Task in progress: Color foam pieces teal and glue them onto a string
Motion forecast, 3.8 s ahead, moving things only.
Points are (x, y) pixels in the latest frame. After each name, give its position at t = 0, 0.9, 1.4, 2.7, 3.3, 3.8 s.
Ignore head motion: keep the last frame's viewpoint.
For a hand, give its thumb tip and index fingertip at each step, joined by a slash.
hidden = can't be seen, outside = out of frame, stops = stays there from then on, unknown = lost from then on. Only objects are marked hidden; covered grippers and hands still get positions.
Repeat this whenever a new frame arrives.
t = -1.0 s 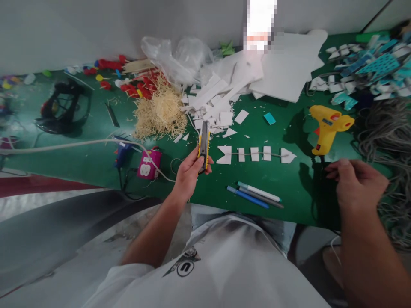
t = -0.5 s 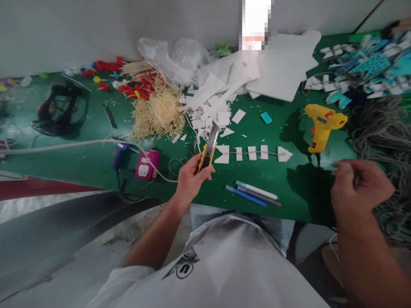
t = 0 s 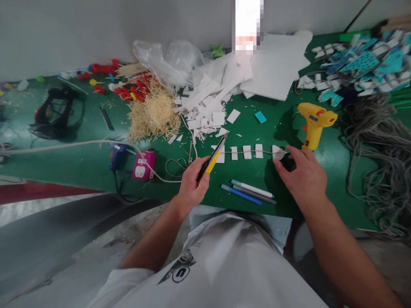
yellow utility knife: (214, 157) (250, 168) (263, 170) (268, 171) (273, 169) (279, 166)
left hand: (209, 172)/(210, 159) (251, 172)/(253, 160) (259, 172)/(265, 164) (263, 177)/(265, 166) (269, 174)/(267, 166) (268, 171)/(269, 166)
right hand: (275, 159)/(282, 150) (271, 166)/(275, 157) (275, 165)/(272, 156) stops

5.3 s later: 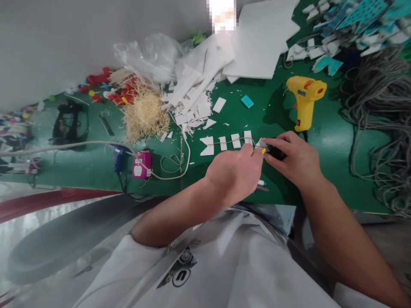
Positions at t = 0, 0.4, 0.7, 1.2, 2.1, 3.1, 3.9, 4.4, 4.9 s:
yellow utility knife: (263, 151) (264, 154) (263, 156) (248, 163) (248, 167) (254, 160) (257, 159) stops
left hand: (249, 164)/(252, 154) (249, 163)/(251, 157) (251, 163)/(251, 156) (240, 168)/(241, 157) (240, 173)/(246, 163) (247, 170)/(248, 174) (253, 170)/(252, 178) (254, 168)/(252, 173) (253, 170)/(252, 180)
right hand: (265, 151)/(260, 141) (263, 151)/(260, 142) (264, 150)/(260, 142) (267, 153)/(261, 140) (261, 154)/(265, 145) stops

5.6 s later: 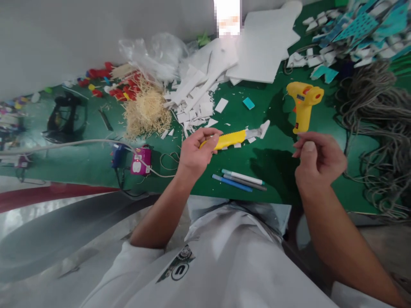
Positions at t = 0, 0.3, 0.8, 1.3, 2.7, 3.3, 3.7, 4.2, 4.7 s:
yellow utility knife: (230, 139) (223, 134) (219, 124) (221, 125) (217, 139) (217, 141) stops
string of foam pieces in a fishbone shape: (238, 144) (233, 142) (229, 137) (233, 135) (233, 139) stops
left hand: (220, 137)/(222, 137) (214, 134)/(220, 132) (209, 128)/(218, 120) (209, 131)/(218, 125) (209, 140)/(230, 137) stops
right hand: (304, 144)/(293, 138) (273, 141)/(275, 133) (252, 122)/(251, 104) (254, 123)/(250, 112) (249, 127)/(246, 123) (246, 126)/(247, 125) (248, 129)/(246, 124) (249, 130)/(244, 125) (249, 133)/(245, 126)

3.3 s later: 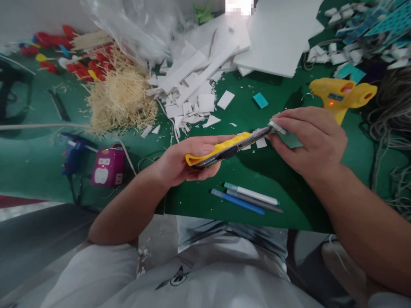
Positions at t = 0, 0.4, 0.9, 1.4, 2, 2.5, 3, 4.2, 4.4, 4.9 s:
yellow utility knife: (229, 148) (229, 148) (230, 149) (230, 150) (231, 151) (232, 149) (232, 148) (219, 129) stops
left hand: (222, 149)/(242, 141) (220, 152)/(240, 140) (222, 153)/(240, 140) (223, 152)/(240, 140) (222, 156)/(238, 140) (221, 154)/(239, 141) (220, 150)/(239, 141) (201, 115)/(217, 125) (199, 107)/(217, 123) (203, 102)/(222, 125)
right hand: (268, 128)/(267, 127) (269, 133)/(267, 125) (269, 135)/(267, 127) (269, 138)/(269, 128) (271, 138)/(268, 132) (277, 134)/(270, 129) (279, 134)/(263, 125) (263, 149)/(262, 129) (270, 145)/(273, 123) (273, 138)/(268, 119)

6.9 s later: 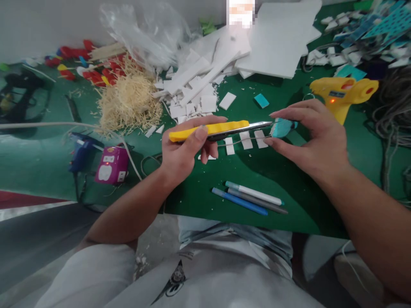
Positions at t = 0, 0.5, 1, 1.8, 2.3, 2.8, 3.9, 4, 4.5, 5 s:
yellow utility knife: (222, 130) (222, 130) (219, 127) (227, 132) (227, 133) (227, 134) (214, 116) (216, 119) (221, 125) (221, 126)
string of foam pieces in a fishbone shape: (246, 140) (246, 140) (257, 140) stops
left hand: (207, 121)/(223, 122) (208, 123)/(225, 121) (205, 120)/(222, 122) (219, 130)/(232, 126) (219, 130)/(232, 126) (220, 130)/(232, 126) (173, 87)/(192, 131) (183, 90)/(199, 131) (191, 103)/(216, 123) (204, 112)/(220, 121)
right hand: (264, 140)/(267, 118) (268, 135)/(268, 115) (303, 109)/(285, 108) (284, 116)/(276, 108) (283, 116)/(276, 109) (283, 119)/(274, 111) (269, 134)/(274, 111) (268, 136)/(275, 109) (268, 136)/(270, 113) (271, 134)/(272, 113)

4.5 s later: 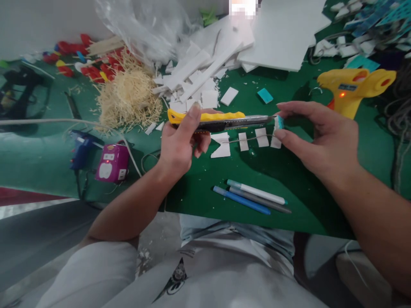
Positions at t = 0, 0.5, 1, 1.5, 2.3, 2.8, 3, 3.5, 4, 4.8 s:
yellow utility knife: (222, 121) (223, 122) (222, 125) (224, 127) (236, 137) (233, 135) (231, 134) (241, 149) (245, 150) (250, 146)
string of foam pieces in a fishbone shape: (261, 138) (261, 137) (261, 137) (262, 138) (262, 141) (262, 141) (262, 140) (269, 143) (272, 144) (273, 145)
left hand: (191, 97)/(217, 119) (204, 107)/(221, 117) (208, 109)/(222, 121) (200, 112)/(223, 121) (229, 131)/(237, 132) (226, 128)/(236, 131) (225, 126)/(234, 129) (236, 162)/(247, 146) (234, 166)/(252, 149) (234, 158)/(252, 152)
right hand: (273, 133)/(275, 109) (276, 130)/(277, 108) (279, 128)/(283, 105) (271, 132)/(274, 116) (283, 120)/(284, 111) (289, 116)/(286, 110) (289, 117)/(288, 110) (287, 119)/(287, 109) (288, 118)/(288, 109) (291, 117)/(289, 108)

